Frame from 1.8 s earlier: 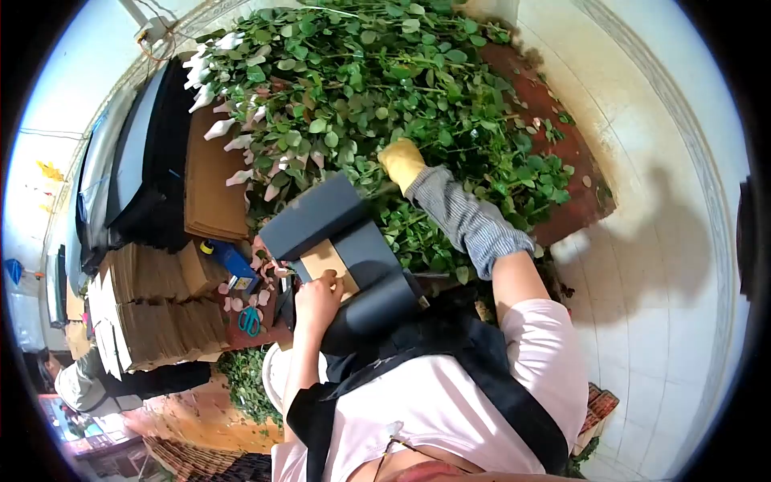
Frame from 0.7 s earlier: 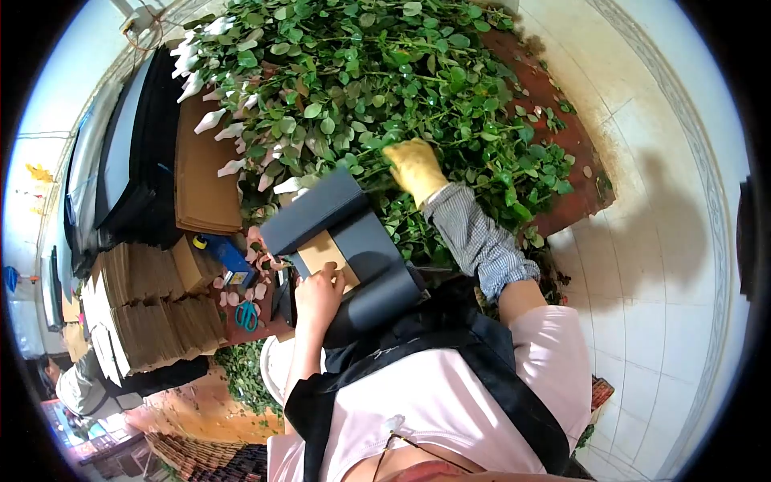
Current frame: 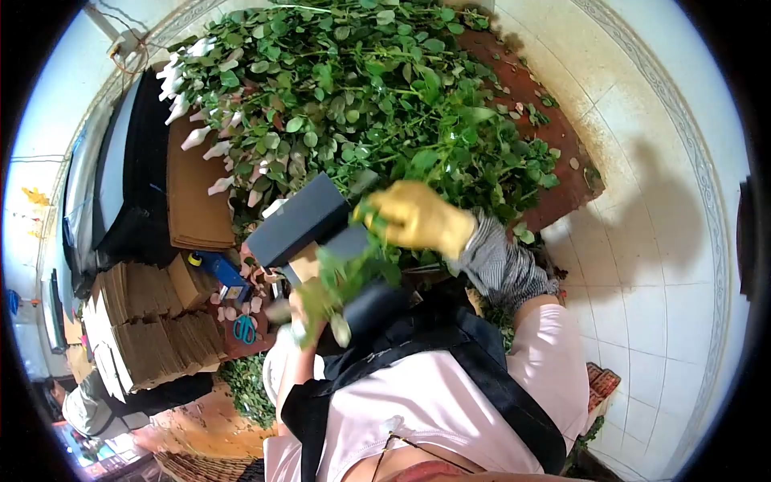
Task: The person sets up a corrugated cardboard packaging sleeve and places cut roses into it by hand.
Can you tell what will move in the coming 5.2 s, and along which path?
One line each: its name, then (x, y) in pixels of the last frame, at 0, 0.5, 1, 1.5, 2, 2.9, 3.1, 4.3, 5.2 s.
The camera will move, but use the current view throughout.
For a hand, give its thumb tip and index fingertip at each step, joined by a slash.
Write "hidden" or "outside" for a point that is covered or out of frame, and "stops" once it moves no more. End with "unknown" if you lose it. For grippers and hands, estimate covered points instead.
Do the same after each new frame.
leafy rose with netted bud: (379, 229) (425, 234) (393, 258) (392, 256) (394, 256) (396, 257) (393, 258) (389, 263) (385, 260)
leafy rose with netted bud: hidden hidden hidden hidden (375, 161) (350, 128) (342, 130) (380, 129) (403, 217)
right hand: (372, 226)/(366, 211) (437, 206)/(446, 198) (394, 167)/(395, 144) (362, 191)/(359, 188) (389, 155)/(374, 139) (359, 136)/(355, 124) (349, 134)/(347, 133) (385, 102)/(385, 99) (442, 213)/(441, 213)

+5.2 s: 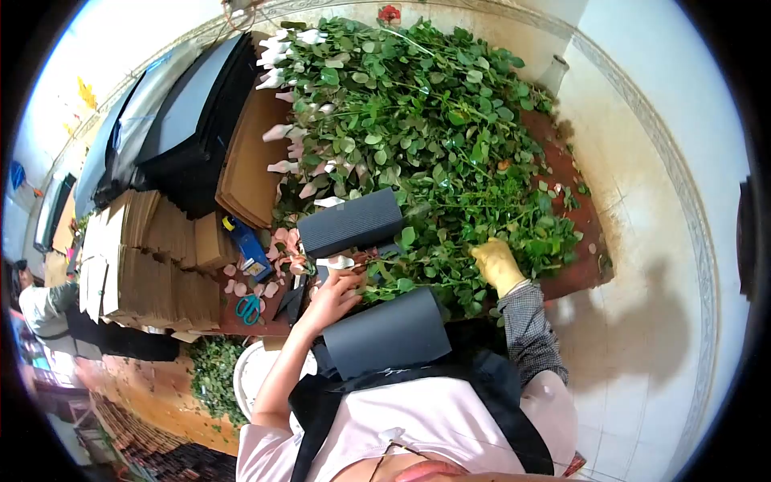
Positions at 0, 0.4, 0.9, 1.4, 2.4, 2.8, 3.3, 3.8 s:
leafy rose with netted bud: (440, 253) (452, 258) (446, 262) (428, 287) (432, 273) (432, 270) stops
left hand: (360, 300)/(358, 285) (359, 301)/(363, 275) (359, 296)/(353, 272) stops
right hand: (475, 259)/(474, 258) (494, 257)/(490, 251) (455, 255)/(454, 240) (387, 325)/(378, 305) (391, 127)/(388, 108) (411, 100)/(413, 95) (494, 69)/(489, 55) (414, 119)/(415, 117)

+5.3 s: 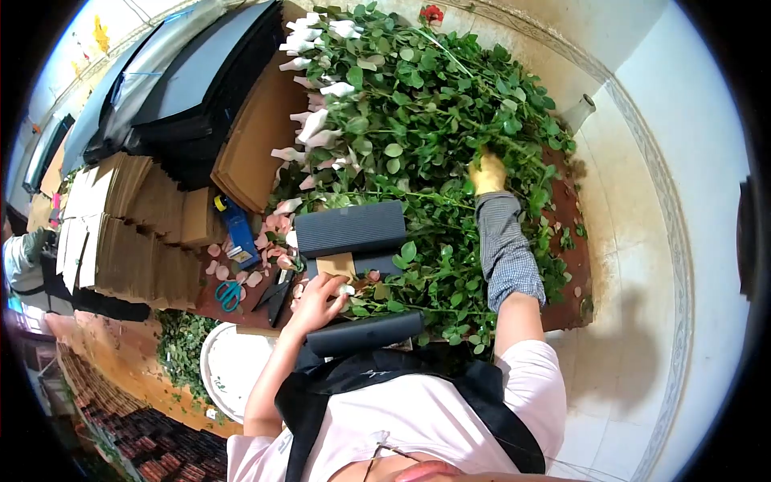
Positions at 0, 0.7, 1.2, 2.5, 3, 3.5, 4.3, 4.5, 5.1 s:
leafy rose with netted bud: (464, 163) (426, 142) (480, 146) (454, 259) (455, 257) (425, 280) (413, 276) (427, 256) (430, 279)
right hand: (470, 170)/(480, 160) (423, 141)/(431, 128) (489, 153)/(495, 137) (472, 262)/(467, 246) (447, 262)/(448, 245) (404, 291)/(402, 280) (408, 291)/(404, 284) (417, 264)/(415, 260) (462, 259)/(473, 237)

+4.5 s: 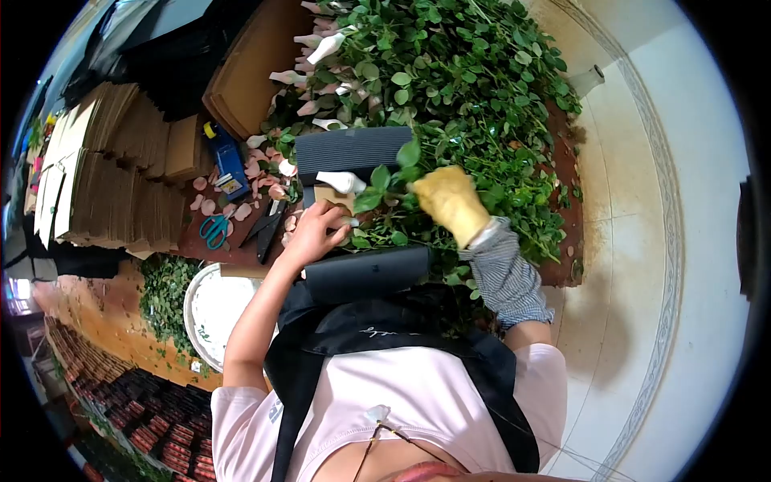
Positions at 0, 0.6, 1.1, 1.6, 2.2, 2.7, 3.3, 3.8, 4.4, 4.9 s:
leafy rose with netted bud: (434, 189) (437, 213) stops
leafy rose with white netted bud: hidden hidden (486, 121) (480, 148) (480, 148) (480, 148) (480, 148) hidden hidden hidden
leafy rose with netted bud: hidden hidden hidden hidden (408, 35) (404, 64) (539, 166) (527, 136) (451, 146) (451, 146)
rose with brownish leaves: hidden hidden hidden hidden hidden hidden hidden hidden (474, 69) (549, 19)
right hand: (422, 197)/(421, 193) (470, 196)/(483, 174) (509, 137)/(516, 120) (426, 208)/(426, 196) (392, 88)/(392, 59) (397, 79)/(389, 63) (510, 149)/(527, 121) (516, 144)/(523, 121) (484, 85)/(487, 71) (590, 62)/(589, 51)

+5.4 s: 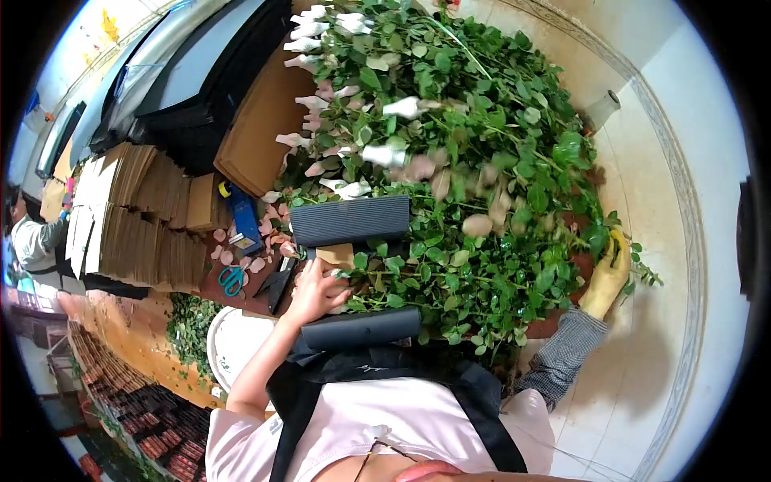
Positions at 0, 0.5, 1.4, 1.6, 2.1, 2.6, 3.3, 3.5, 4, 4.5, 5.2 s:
rose with brownish leaves: (506, 193) (488, 249) (488, 249) (488, 249) (488, 249) (488, 249) (514, 219) (425, 262) (439, 273) (424, 272) (459, 169)
leafy rose with white netted bud: (506, 139) (506, 171) (498, 193) (528, 176) (494, 174) (486, 191) (477, 189) stops
left hand: (345, 293)/(342, 283) (346, 293)/(343, 283) (344, 292)/(343, 283) (344, 292)/(343, 283) (345, 292)/(344, 283) (346, 291)/(344, 282) (344, 291)/(339, 283) (344, 292)/(338, 276) (344, 291)/(341, 267) stops
right hand: (610, 244)/(615, 227) (566, 205)/(580, 188) (504, 194)/(499, 187) (554, 203)/(547, 190) (520, 189)/(519, 167) (483, 214)/(479, 215) (529, 212)/(535, 201) (456, 252)/(452, 252) (445, 264)/(444, 267) (430, 265)/(426, 266) (469, 169)/(464, 153)

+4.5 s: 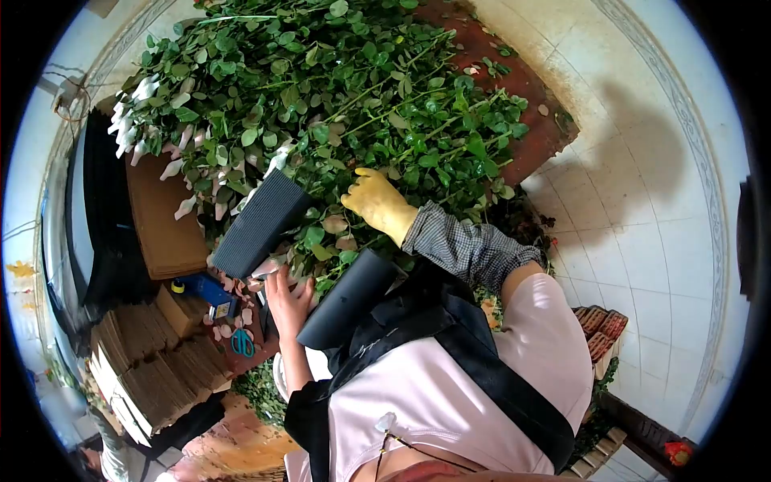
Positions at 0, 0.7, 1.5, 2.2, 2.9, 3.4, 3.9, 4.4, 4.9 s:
rose with brownish leaves: (355, 211) (255, 122) (267, 90) (267, 90) (267, 90) (267, 90) (267, 90) hidden hidden
leafy rose with white netted bud: (355, 102) (355, 102) (368, 106) (335, 88) (351, 201) (354, 208) stops
leafy rose with netted bud: hidden hidden hidden hidden hidden hidden (296, 85) (317, 83) (259, 56)
right hand: (357, 200)/(355, 204) (277, 108)/(261, 101) (375, 96)/(369, 89) (356, 81)/(351, 76) (362, 195)/(353, 187) (280, 55)/(272, 38) (301, 76)/(293, 66) (348, 90)/(338, 78) (280, 69)/(277, 49)

